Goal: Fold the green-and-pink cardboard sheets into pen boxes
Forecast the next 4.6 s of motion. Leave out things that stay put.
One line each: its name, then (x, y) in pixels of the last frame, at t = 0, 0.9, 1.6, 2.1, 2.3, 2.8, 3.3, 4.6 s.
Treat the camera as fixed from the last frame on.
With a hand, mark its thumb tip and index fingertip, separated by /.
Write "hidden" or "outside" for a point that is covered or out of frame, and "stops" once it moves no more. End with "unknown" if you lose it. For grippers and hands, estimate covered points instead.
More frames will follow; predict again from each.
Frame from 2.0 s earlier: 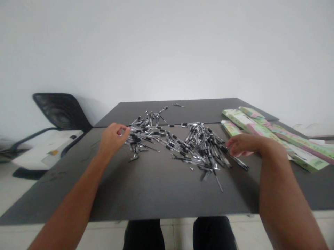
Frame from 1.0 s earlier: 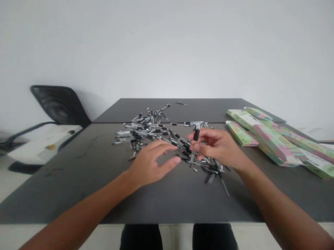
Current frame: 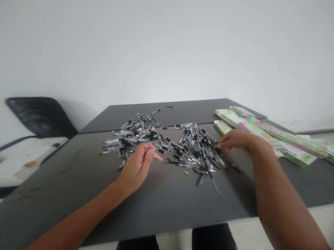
clear pen barrel with black grip: (151, 142) (154, 145) (165, 158) (167, 159) (168, 159) (168, 158) (169, 158) (150, 148)
black ink refill: hidden hidden (198, 127) (206, 127) (207, 126) (206, 125) (192, 131) hidden
left hand: (154, 150)/(154, 151) (156, 152)/(157, 155) (164, 161)/(172, 162) (163, 164)/(172, 159) (164, 164)/(171, 162) (164, 164)/(170, 163) (166, 165)/(171, 167) (154, 150)/(156, 153)

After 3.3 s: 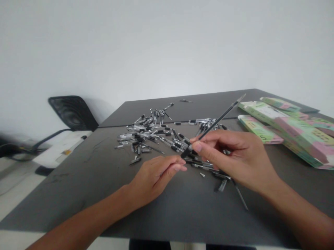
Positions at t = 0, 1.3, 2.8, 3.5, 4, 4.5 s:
clear pen barrel with black grip: (182, 157) (161, 145) (179, 160) (185, 168) (185, 169) (184, 167)
silver pen tip cone: hidden hidden (210, 120) (194, 136) (192, 140) (187, 144)
left hand: (179, 165)/(185, 168) (165, 147)/(168, 150) (179, 166)/(186, 175) (184, 176)/(191, 187) stops
right hand: (193, 145)/(194, 149) (251, 149)/(247, 145) (211, 124)/(203, 119) (194, 136)/(191, 127) (191, 138)/(190, 132) (188, 143)/(184, 134)

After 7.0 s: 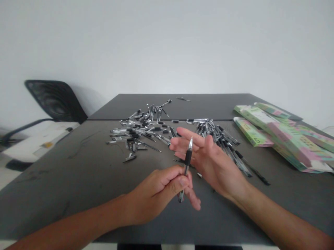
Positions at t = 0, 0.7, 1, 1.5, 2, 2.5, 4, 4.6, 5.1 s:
left hand: (191, 175)/(189, 195) (191, 176)/(190, 198) (190, 176)/(188, 195) (187, 175)/(187, 197) (187, 173)/(186, 193) (188, 173)/(186, 190) stops
right hand: (199, 141)/(179, 138) (194, 146)/(182, 146) (205, 135)/(180, 138) (199, 145)/(184, 141) (192, 142)/(180, 142) (189, 144)/(180, 144) (233, 133)/(233, 133) (227, 139)/(228, 141) (229, 137)/(229, 139)

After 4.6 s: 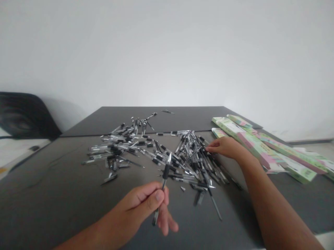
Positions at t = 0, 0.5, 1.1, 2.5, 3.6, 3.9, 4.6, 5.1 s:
clear pen barrel with black grip: (163, 187) (163, 186) (162, 188) (162, 186) (158, 178) (158, 177) (210, 115) (197, 118)
silver pen tip cone: (169, 158) (170, 159) (175, 162) (170, 160) hidden hidden hidden hidden
clear pen cap with black clip: hidden (207, 148) (173, 146) (169, 154) (165, 152) (165, 150) (205, 103) (194, 113)
left hand: (166, 188)/(165, 208) (167, 187)/(165, 208) (168, 191)/(167, 213) (168, 189)/(167, 211) (163, 182)/(164, 198) (162, 179)/(169, 188) (152, 180)/(168, 188) (165, 211)/(165, 197)
right hand: (207, 148)/(208, 150) (208, 146)/(209, 148) (174, 147)/(170, 136) (172, 151)/(166, 145) (164, 162)/(158, 149) (160, 173)/(162, 184) (207, 114)/(206, 122) unknown

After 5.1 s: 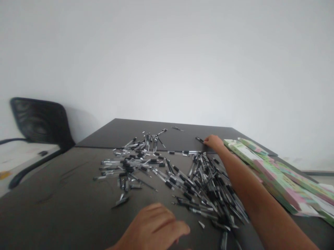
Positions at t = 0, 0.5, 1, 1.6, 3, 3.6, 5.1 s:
clear pen barrel with black grip: (215, 144) (204, 143) stops
clear pen cap with black clip: (208, 135) (200, 138) stops
clear pen barrel with black grip: (190, 153) (190, 153) (190, 153) (190, 148) (158, 194) (157, 196) (161, 202)
black ink refill: hidden hidden hidden hidden hidden (180, 151) (186, 156)
left hand: outside/(187, 236) (184, 243)/(186, 242) (187, 245)/outside (184, 230)/(182, 239) (163, 182)/(171, 188) (165, 183)/(171, 193) (165, 186)/(169, 194)

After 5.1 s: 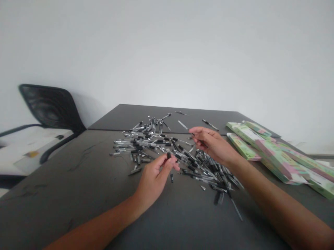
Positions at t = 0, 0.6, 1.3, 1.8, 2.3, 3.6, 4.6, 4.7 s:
clear pen barrel with black grip: (171, 167) (173, 169) (187, 183) (187, 183) (181, 180) (172, 170) stops
black ink refill: (192, 133) (215, 136) (227, 158) (211, 163) hidden hidden hidden hidden
left hand: (173, 157)/(177, 164) (177, 162)/(180, 168) (194, 187)/(190, 193) (194, 187)/(194, 188) (186, 176)/(190, 178) (175, 160)/(181, 168) stops
right hand: (194, 135)/(189, 130) (223, 127)/(213, 132) (231, 147)/(218, 164) (212, 156)/(203, 168) (226, 136)/(209, 138) (203, 135)/(201, 136) (218, 136)/(216, 136) (217, 136)/(214, 135)

